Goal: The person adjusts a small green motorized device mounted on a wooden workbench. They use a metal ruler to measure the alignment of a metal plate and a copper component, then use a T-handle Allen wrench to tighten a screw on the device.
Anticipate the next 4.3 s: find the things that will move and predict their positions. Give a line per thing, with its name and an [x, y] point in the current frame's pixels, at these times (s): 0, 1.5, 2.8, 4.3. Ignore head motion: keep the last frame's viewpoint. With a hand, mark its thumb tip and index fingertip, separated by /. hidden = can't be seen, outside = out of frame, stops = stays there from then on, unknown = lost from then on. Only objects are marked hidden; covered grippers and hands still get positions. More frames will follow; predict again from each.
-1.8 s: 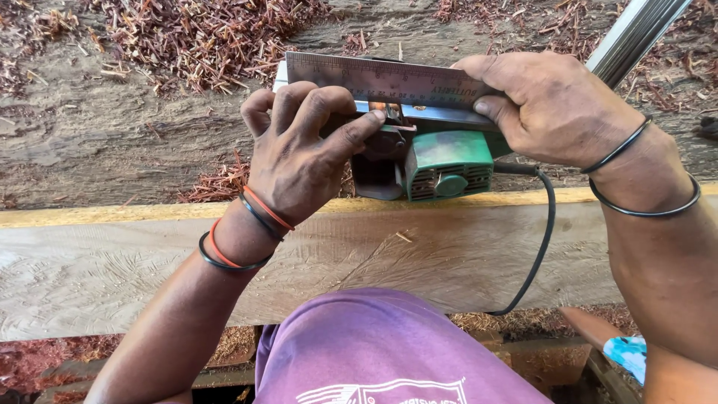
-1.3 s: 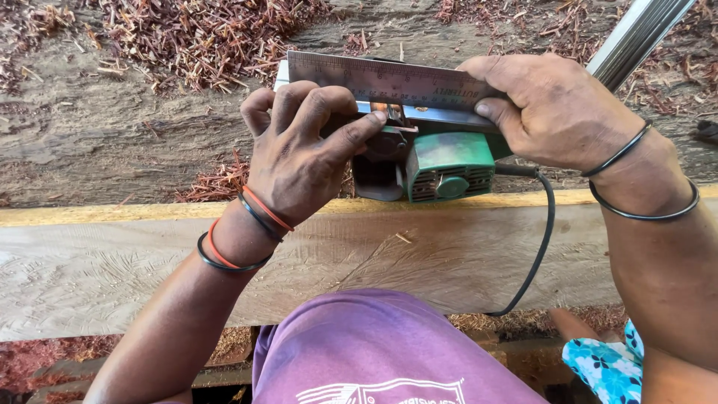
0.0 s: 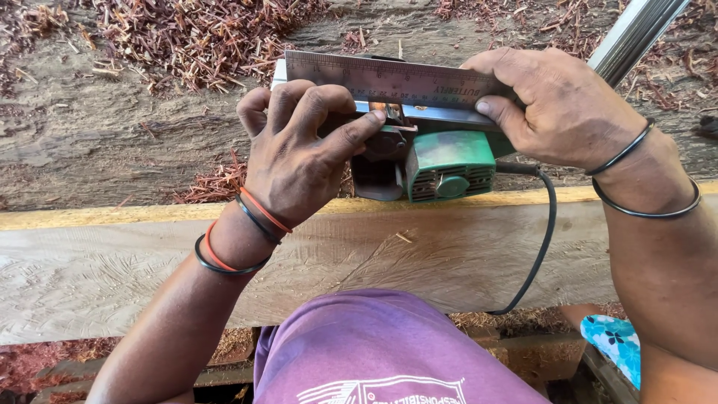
metal try square ruler: [432, 85] [432, 85] [441, 54] [432, 56]
right hand: [479, 104]/[465, 68] [484, 103]/[465, 70] [491, 75]/[484, 40] [474, 72]/[469, 40]

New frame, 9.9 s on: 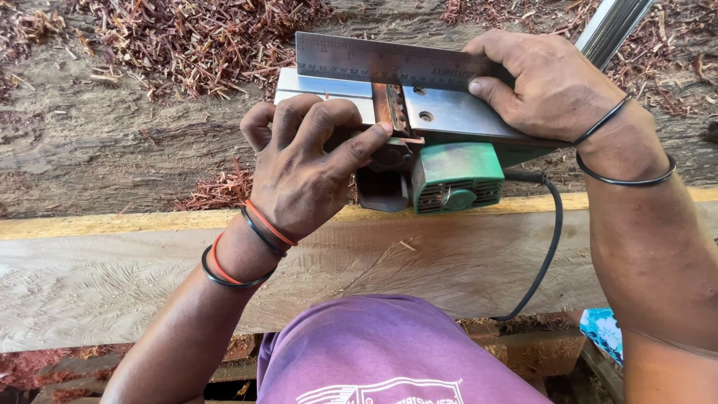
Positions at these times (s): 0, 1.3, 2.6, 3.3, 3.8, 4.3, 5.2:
metal try square ruler: [432, 68] [434, 68] outside stops
T-handle wrench: hidden hidden [556, 112] [422, 82] [421, 86] stops
left hand: [356, 157]/[387, 128] [358, 156]/[385, 134] [368, 180]/[395, 138] [358, 186]/[396, 147] stops
right hand: [472, 86]/[469, 51] [473, 88]/[469, 55] [553, 122]/[570, 118] [443, 87]/[424, 69] [437, 93]/[425, 76] [435, 87]/[425, 74] [424, 75]/[422, 69]

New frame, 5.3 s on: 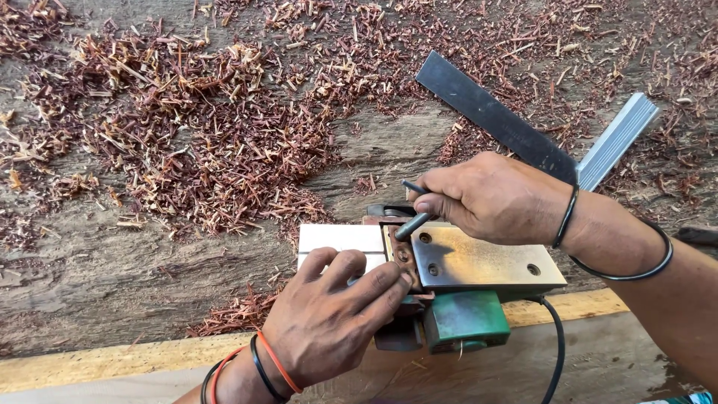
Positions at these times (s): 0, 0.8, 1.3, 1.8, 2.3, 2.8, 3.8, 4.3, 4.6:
T-handle wrench: [420, 219] [420, 220] [423, 226] [424, 219] [427, 264] [421, 264] stops
left hand: [371, 318]/[403, 280] [373, 319]/[402, 282] [373, 319]/[403, 282] [372, 314]/[399, 285] [365, 314]/[392, 282] [366, 312]/[393, 282] [367, 311]/[387, 283] stops
right hand: [420, 209]/[420, 201] [415, 205]/[420, 196] [413, 208]/[426, 197] [431, 201]/[424, 195] [462, 260]/[441, 251] [459, 257]/[441, 251] [427, 237]/[426, 232] [416, 233]/[423, 223] [420, 232]/[423, 216]

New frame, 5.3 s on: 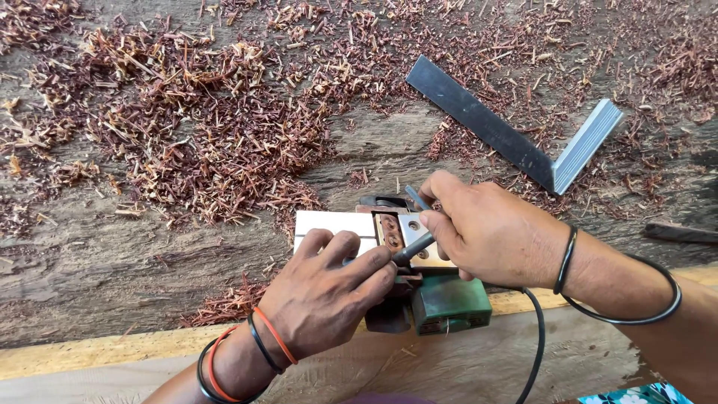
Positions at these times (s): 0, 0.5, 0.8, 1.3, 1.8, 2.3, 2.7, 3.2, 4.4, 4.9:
metal try square ruler: [500, 137] [500, 137] [500, 137] [491, 129] [483, 130] [454, 172] [431, 197] [425, 194] stops
T-handle wrench: [424, 241] [422, 240] [438, 202] [482, 146] stops
left hand: [366, 297]/[386, 271] [366, 296]/[386, 268] [366, 294]/[392, 265] [364, 292]/[404, 265] [367, 287]/[378, 258] [367, 282]/[383, 252] [368, 280]/[383, 248] [370, 279]/[386, 248] stops
right hand: [418, 221]/[425, 200] [417, 218]/[423, 210] [443, 179]/[448, 183] [505, 141]/[533, 117] [498, 154]/[515, 127] [498, 171]/[482, 155] [461, 197]/[462, 179] [456, 194]/[457, 177] stops

